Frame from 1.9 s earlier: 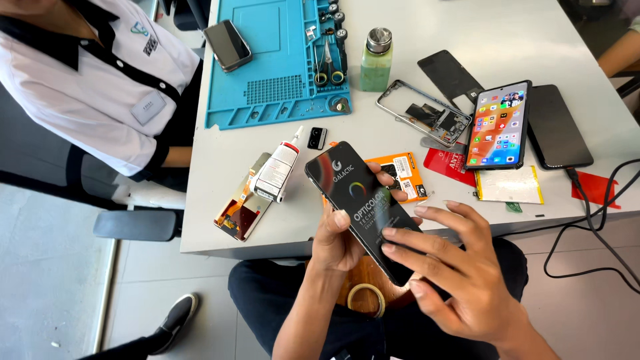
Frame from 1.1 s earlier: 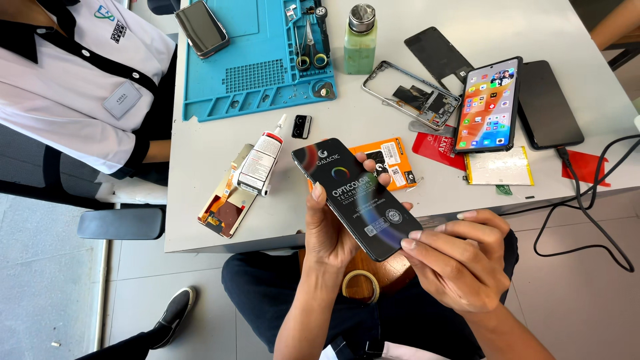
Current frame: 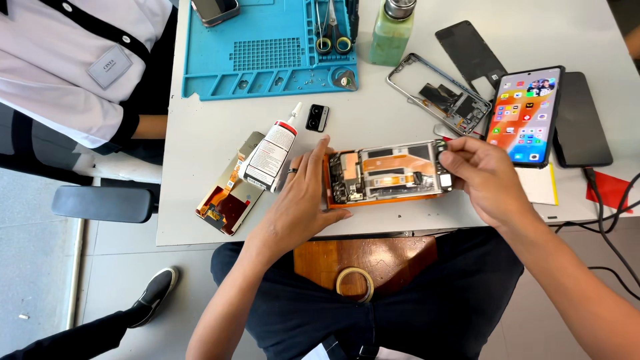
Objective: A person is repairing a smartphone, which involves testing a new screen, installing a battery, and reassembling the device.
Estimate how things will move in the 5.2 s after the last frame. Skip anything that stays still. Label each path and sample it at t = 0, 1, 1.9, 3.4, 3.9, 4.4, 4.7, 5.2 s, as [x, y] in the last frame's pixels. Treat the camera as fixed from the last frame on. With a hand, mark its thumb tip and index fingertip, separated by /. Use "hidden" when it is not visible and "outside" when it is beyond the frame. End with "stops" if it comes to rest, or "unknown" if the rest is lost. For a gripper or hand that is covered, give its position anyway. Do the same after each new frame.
opened smartphone with new screen: [390, 173] [375, 179] [378, 179] [376, 182] stops
left hand: [351, 217]/[326, 140] [345, 218]/[339, 162] [346, 218]/[338, 162] [344, 218]/[338, 163] stops
right hand: [444, 156]/[444, 153] [376, 188]/[372, 183] [383, 192]/[369, 189] [385, 184]/[370, 194] [372, 184]/[364, 190] [376, 185]/[366, 190] [374, 189]/[377, 184] [372, 187]/[363, 193]

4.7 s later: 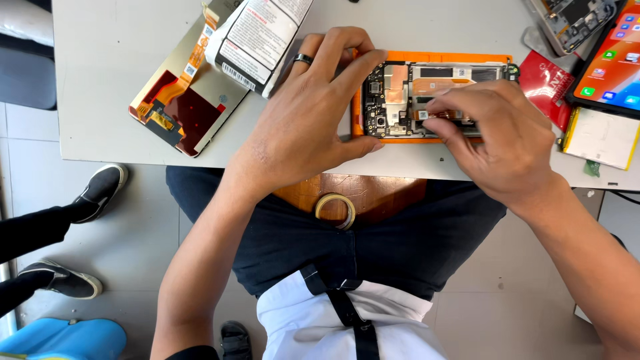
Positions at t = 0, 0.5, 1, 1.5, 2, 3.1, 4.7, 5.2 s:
opened smartphone with new screen: [436, 98] [436, 97] [431, 98] [440, 102] [441, 99] [438, 101] [417, 102] [439, 97]
white phone battery with yellow edges: [602, 138] [602, 138] [602, 138] [602, 138] [602, 138] [602, 138] [602, 138] [604, 124]
left hand: [383, 137]/[381, 57] [382, 137]/[381, 57] [383, 138]/[382, 62] [384, 138]/[386, 55] [386, 137]/[383, 58] [384, 143]/[385, 63] [435, 164]/[447, 164] unknown
right hand: [428, 111]/[437, 105] [429, 108]/[413, 115] [433, 102]/[415, 120] [495, 106]/[442, 105] [509, 117]/[448, 114] [422, 118]/[431, 122] [437, 136]/[419, 125] [612, 156]/[610, 143]

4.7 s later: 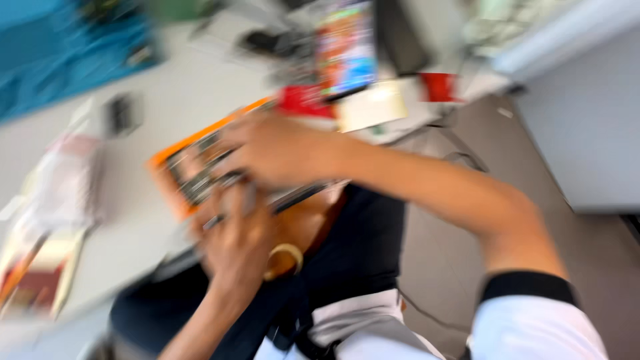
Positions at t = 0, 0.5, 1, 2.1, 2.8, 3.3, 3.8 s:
opened smartphone with new screen: [220, 160] [231, 148] stops
white phone battery with yellow edges: [370, 106] [362, 94] [363, 90] [353, 135] [233, 150] [230, 144] [237, 142]
right hand: [241, 176]/[224, 177] [376, 111]/[364, 106] [373, 106]/[367, 102] [344, 159]/[317, 103] [229, 140]/[212, 130] [226, 153]/[209, 135] [245, 142]/[216, 137]

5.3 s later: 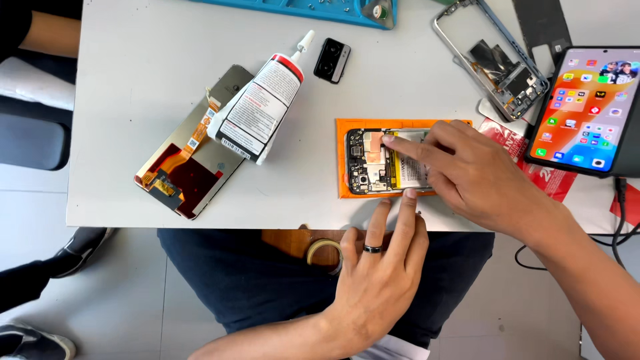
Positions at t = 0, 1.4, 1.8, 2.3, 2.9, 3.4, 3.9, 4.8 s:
opened smartphone with new screen: [402, 160] [402, 160] [402, 160] [415, 163] [413, 160] [417, 161] stops
white phone battery with yellow edges: [416, 162] [421, 155] [421, 155] [421, 155] [421, 155] [421, 155] [421, 155] [440, 163]
left hand: [407, 239]/[414, 220] [396, 251]/[397, 251] [359, 246]/[370, 239] [387, 208]/[381, 130] [391, 201]/[374, 123] [391, 203]/[375, 126] [388, 202]/[376, 127] [380, 212]/[385, 110]
right hand: [426, 161]/[388, 140] [426, 173]/[393, 178] [425, 177]/[394, 174] [415, 175]/[401, 179] [407, 168]/[413, 178] [440, 161]/[402, 171] [414, 182]/[408, 186] [429, 201]/[424, 125]

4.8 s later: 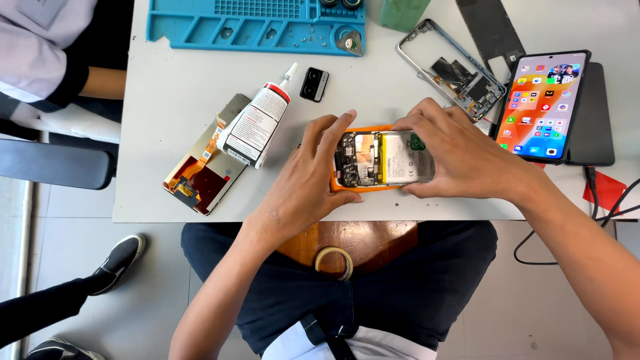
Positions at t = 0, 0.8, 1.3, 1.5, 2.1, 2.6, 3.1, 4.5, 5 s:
opened smartphone with new screen: [395, 158] [372, 187] [377, 122] [380, 125] [382, 129] [382, 128] [382, 128] [380, 124] [380, 122]
white phone battery with yellow edges: [408, 157] [400, 191] hidden hidden hidden hidden hidden hidden hidden
left hand: [361, 202]/[351, 116] [364, 252]/[341, 129] [404, 92]/[361, 67] [402, 94]/[360, 70] [405, 104]/[358, 68] [402, 105]/[359, 69] [404, 104]/[359, 70] [391, 106]/[355, 70] [390, 106]/[354, 71]
right hand: [406, 191]/[394, 128] [397, 230]/[400, 150] [410, 124]/[408, 115] [403, 126]/[407, 121] [408, 137]/[414, 134] [408, 135]/[416, 134] [407, 136]/[415, 135] [411, 120]/[410, 118] [411, 116]/[410, 115]

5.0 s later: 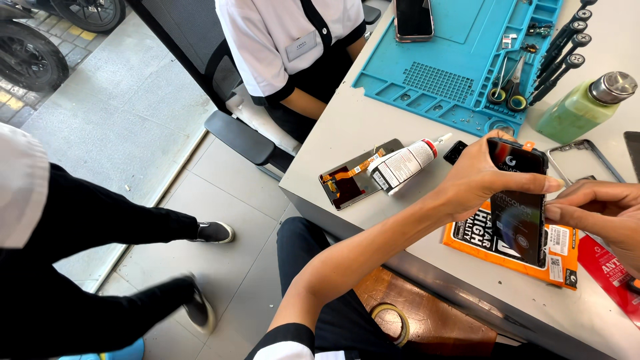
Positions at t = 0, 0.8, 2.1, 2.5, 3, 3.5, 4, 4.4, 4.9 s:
opened smartphone with new screen: [518, 203] [518, 203] [510, 210] [465, 202] [454, 204] [446, 206] [479, 211] [488, 251] [480, 187]
white phone battery with yellow edges: hidden hidden hidden [470, 213] [461, 216] [456, 221] [482, 222] [489, 263] hidden
silver phone mid-frame: [586, 165] [586, 165] [586, 165] [586, 165] [609, 193] outside outside [498, 235] [510, 214]
left hand: [551, 183]/[518, 154] [552, 184]/[519, 155] [514, 225]/[525, 183] [427, 173]/[493, 177] [421, 179]/[483, 196] [435, 201]/[483, 207] [444, 177]/[513, 204] [464, 201]/[538, 229] [489, 211]/[536, 209]
right hand: [548, 211]/[547, 211] [547, 209]/[552, 214] [514, 234]/[526, 229] [525, 229]/[531, 205] [611, 233]/[623, 238] outside outside/[632, 227] [512, 174]/[485, 193] [486, 253]/[549, 201]

